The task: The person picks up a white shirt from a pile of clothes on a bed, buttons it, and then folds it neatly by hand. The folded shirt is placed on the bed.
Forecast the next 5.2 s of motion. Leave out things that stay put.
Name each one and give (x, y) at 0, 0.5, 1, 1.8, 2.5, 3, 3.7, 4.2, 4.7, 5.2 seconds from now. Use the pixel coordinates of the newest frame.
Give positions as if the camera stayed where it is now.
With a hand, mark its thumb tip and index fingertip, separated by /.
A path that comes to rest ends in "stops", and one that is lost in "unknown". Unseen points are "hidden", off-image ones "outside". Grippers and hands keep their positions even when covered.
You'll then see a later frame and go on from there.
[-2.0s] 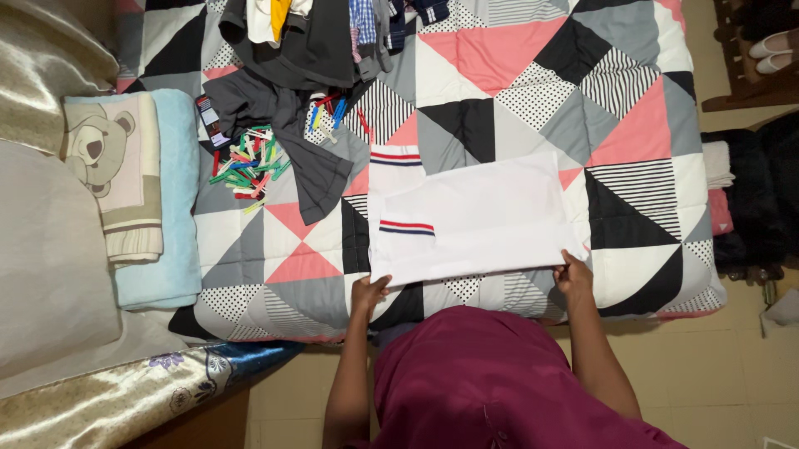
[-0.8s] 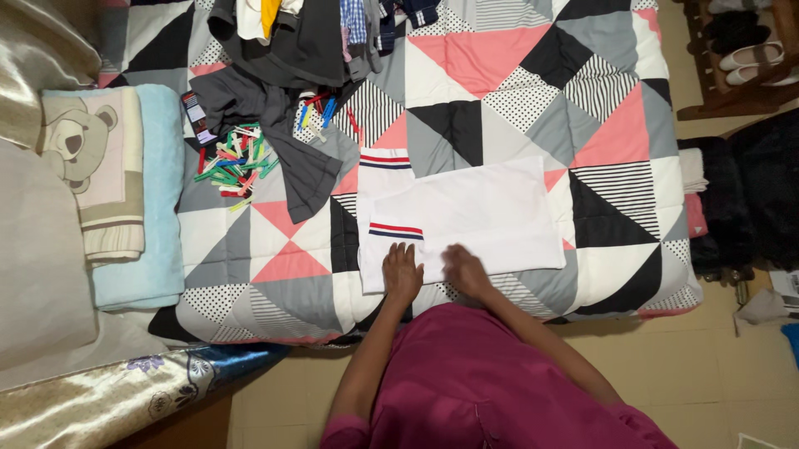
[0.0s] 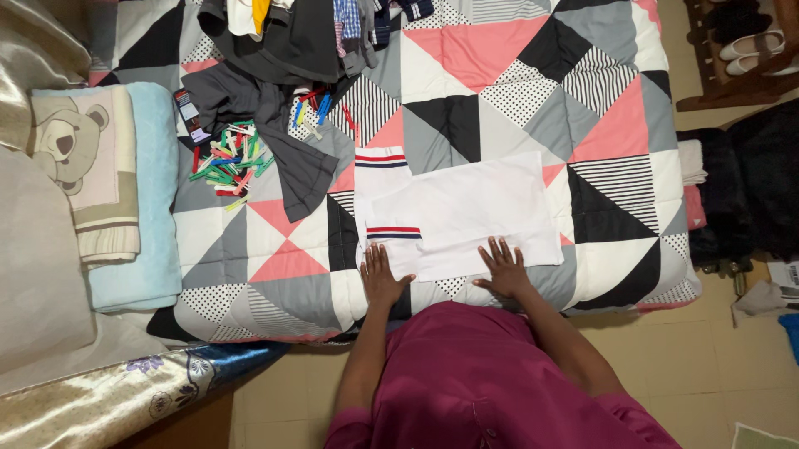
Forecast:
left hand: (417, 275)/(379, 244) (415, 276)/(380, 244) (418, 276)/(381, 244) (422, 272)/(387, 242) (424, 280)/(402, 247) (402, 268)/(370, 245) (425, 269)/(404, 240) (424, 277)/(407, 250) (416, 273)/(398, 246) (416, 274)/(383, 245)
right hand: (470, 281)/(478, 242) (518, 250)/(535, 228) (559, 252)/(551, 263) (553, 233)/(590, 239) (450, 274)/(458, 238) (463, 274)/(482, 232) (430, 279)/(433, 245) (433, 292)/(432, 262) (443, 280)/(447, 250) (448, 274)/(457, 245)

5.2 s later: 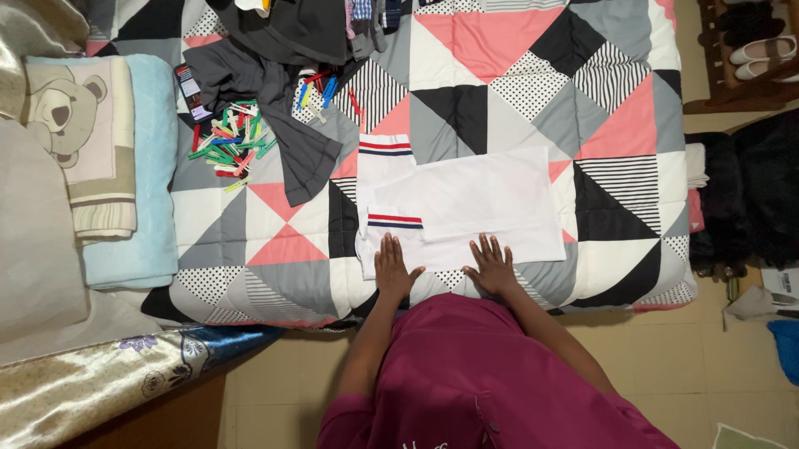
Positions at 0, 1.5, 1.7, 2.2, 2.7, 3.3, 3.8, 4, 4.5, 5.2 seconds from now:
left hand: (427, 265)/(393, 234) (420, 266)/(385, 232) (428, 270)/(407, 233) (428, 270)/(409, 234) (428, 272)/(407, 234) (420, 273)/(383, 233) (419, 274)/(380, 235) (419, 274)/(380, 234) (426, 266)/(400, 234) (391, 241)/(395, 238)
right hand: (459, 267)/(470, 237) (506, 233)/(525, 208) (461, 254)/(466, 226) (463, 260)/(468, 232) (462, 261)/(467, 231) (481, 253)/(493, 224) (516, 239)/(537, 214) (521, 229)/(550, 207) (456, 266)/(461, 237) (417, 211)/(430, 204)

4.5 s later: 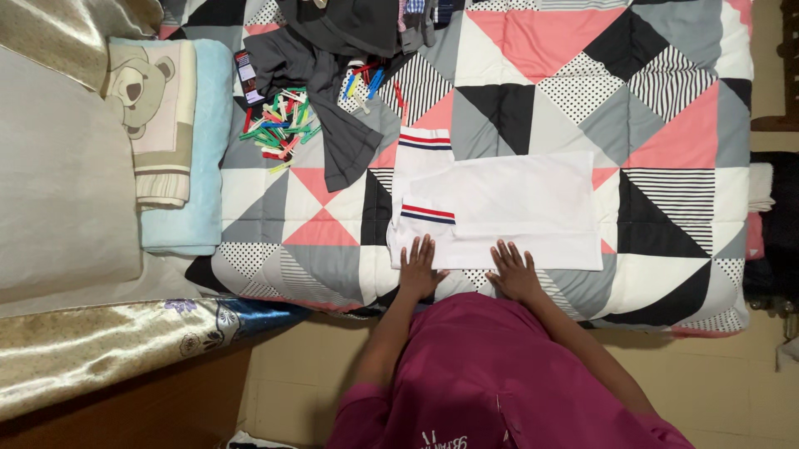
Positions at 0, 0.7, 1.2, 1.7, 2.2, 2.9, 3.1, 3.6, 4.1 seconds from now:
left hand: (453, 268)/(430, 233) (421, 239)/(424, 237) (386, 226)/(418, 235) (415, 235)/(415, 230) (408, 251)/(398, 228) (454, 254)/(434, 224) (455, 256)/(424, 228) (451, 249)/(422, 228) (454, 258)/(413, 232)
right hand: (483, 272)/(491, 243) (449, 212)/(463, 207) (437, 238)/(432, 234) (450, 266)/(443, 260) (455, 264)/(450, 260) (462, 257)/(457, 249) (459, 266)/(455, 249) (459, 267)/(457, 246) (462, 271)/(460, 244)

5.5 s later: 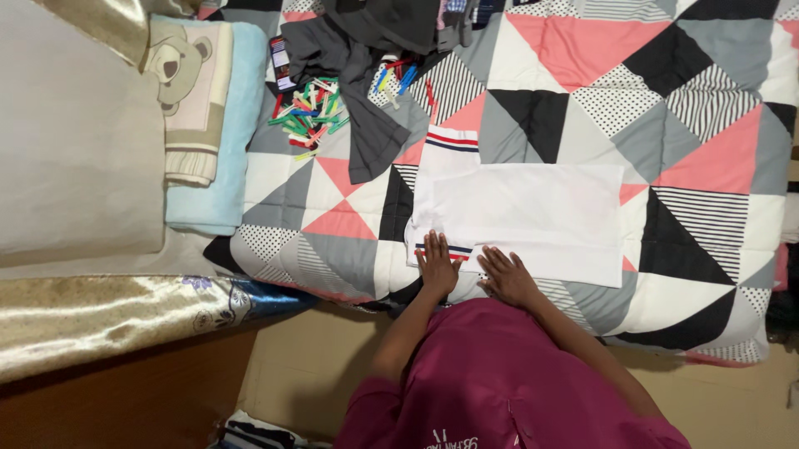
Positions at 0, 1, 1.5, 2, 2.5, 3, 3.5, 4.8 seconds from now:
white shirt with red and navy striped cuffs: (517, 220) (517, 220) (517, 220) (517, 220) (517, 220) (517, 220) (505, 207) (516, 214)
left hand: (464, 256)/(441, 230) (462, 266)/(424, 233) (462, 268)/(425, 234) (463, 267)/(427, 233) (463, 263)/(423, 231) (463, 250)/(434, 216) (448, 184)/(427, 152) (443, 172)/(443, 172)
right hand: (480, 281)/(480, 254) (506, 277)/(523, 244) (524, 285)/(552, 245) (549, 266)/(587, 238) (498, 280)/(513, 248) (538, 249)/(555, 219) (560, 191)/(570, 161) (592, 189)/(588, 182)

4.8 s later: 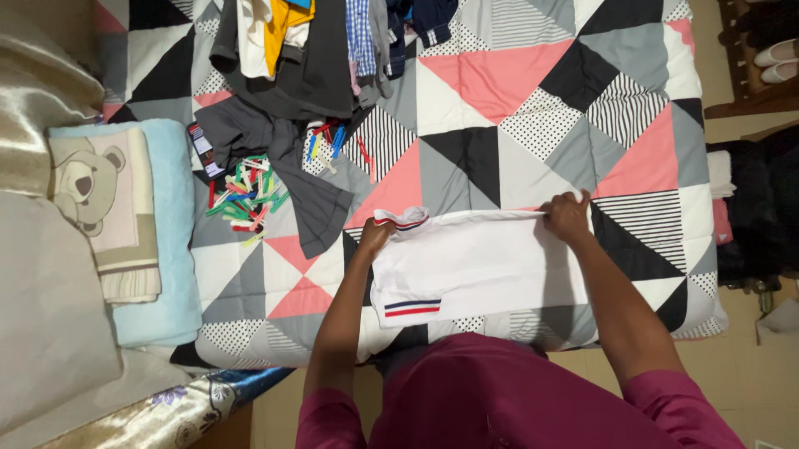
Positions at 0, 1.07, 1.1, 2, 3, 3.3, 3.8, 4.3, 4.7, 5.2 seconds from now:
white shirt with red and navy striped cuffs: (477, 263) (480, 286) (479, 286) (479, 291) (480, 289) (478, 290) (480, 286) (472, 284) stops
left hand: (395, 227)/(395, 226) (405, 293)/(404, 288) (405, 293)/(404, 289) (403, 291)/(400, 287) (409, 305)/(407, 301) (410, 317)/(410, 311) (448, 290)/(441, 267) (412, 275)/(381, 256) (412, 277)/(393, 255) (435, 284)/(415, 259)
right hand: (544, 215)/(539, 208) (579, 271)/(571, 257) (580, 272)/(571, 258) (577, 271)/(570, 259) (574, 273)/(568, 261) (576, 278)/(568, 259) (462, 291)/(463, 264) (513, 264)/(526, 236) (556, 225)/(566, 229) (453, 266)/(454, 243)

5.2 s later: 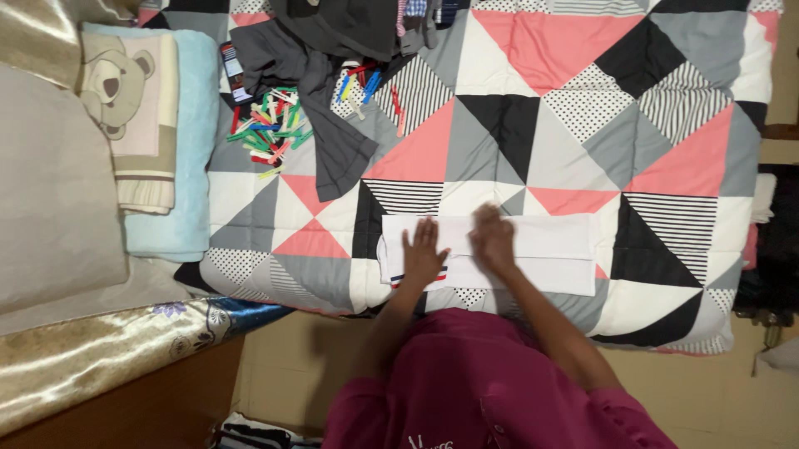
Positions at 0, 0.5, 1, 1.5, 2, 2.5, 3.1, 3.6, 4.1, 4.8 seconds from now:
white shirt with red and navy striped cuffs: (487, 252) (493, 254) (493, 254) (493, 254) (497, 255) (504, 251) (504, 252) (503, 254) stops
left hand: (450, 247)/(435, 219) (444, 248)/(427, 221) (441, 248)/(422, 221) (440, 257)/(425, 228) (420, 239)/(420, 234) (410, 236)/(413, 232) (397, 225)/(408, 242) (404, 236)/(401, 234) (400, 239)/(394, 233) (429, 249)/(419, 234)
right hand: (473, 231)/(478, 209) (506, 235)/(522, 211) (542, 231)/(574, 210) (504, 265)/(520, 236) (492, 267)/(496, 241) (456, 274)/(448, 268) (452, 241)/(457, 239) (458, 245)/(451, 237) (457, 247)/(459, 232) (455, 264)/(455, 243)

